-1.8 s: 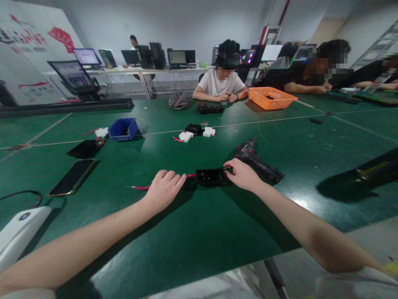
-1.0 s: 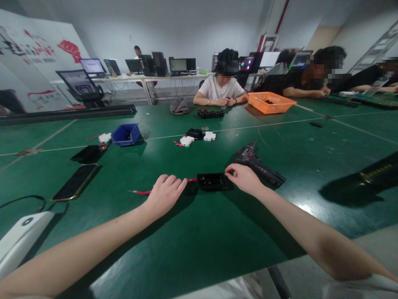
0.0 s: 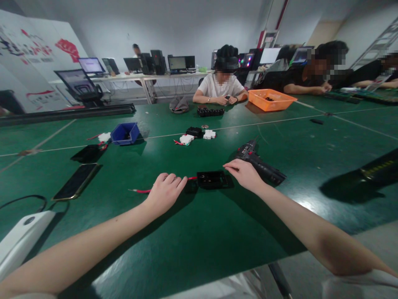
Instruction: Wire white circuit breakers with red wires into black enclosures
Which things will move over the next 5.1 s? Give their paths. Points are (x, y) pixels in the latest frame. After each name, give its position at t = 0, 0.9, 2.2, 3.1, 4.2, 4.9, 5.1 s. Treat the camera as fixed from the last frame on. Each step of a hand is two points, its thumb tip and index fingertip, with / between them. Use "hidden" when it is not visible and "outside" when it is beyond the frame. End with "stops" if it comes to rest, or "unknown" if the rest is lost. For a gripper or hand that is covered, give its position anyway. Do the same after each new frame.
left hand: (178, 185)/(186, 179) (178, 185)/(186, 179) (178, 185)/(186, 178) (178, 185)/(185, 179) (180, 185)/(179, 182) (177, 185)/(176, 186) (177, 184)/(176, 186)

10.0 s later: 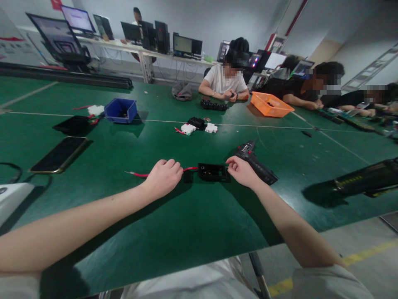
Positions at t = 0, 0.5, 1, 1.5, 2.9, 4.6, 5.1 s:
right hand: (229, 168)/(226, 165) (218, 162)/(217, 159) (204, 167)/(200, 166) (203, 169)/(199, 168) (212, 179)/(205, 171) (285, 143)/(258, 154) (246, 157)/(232, 174)

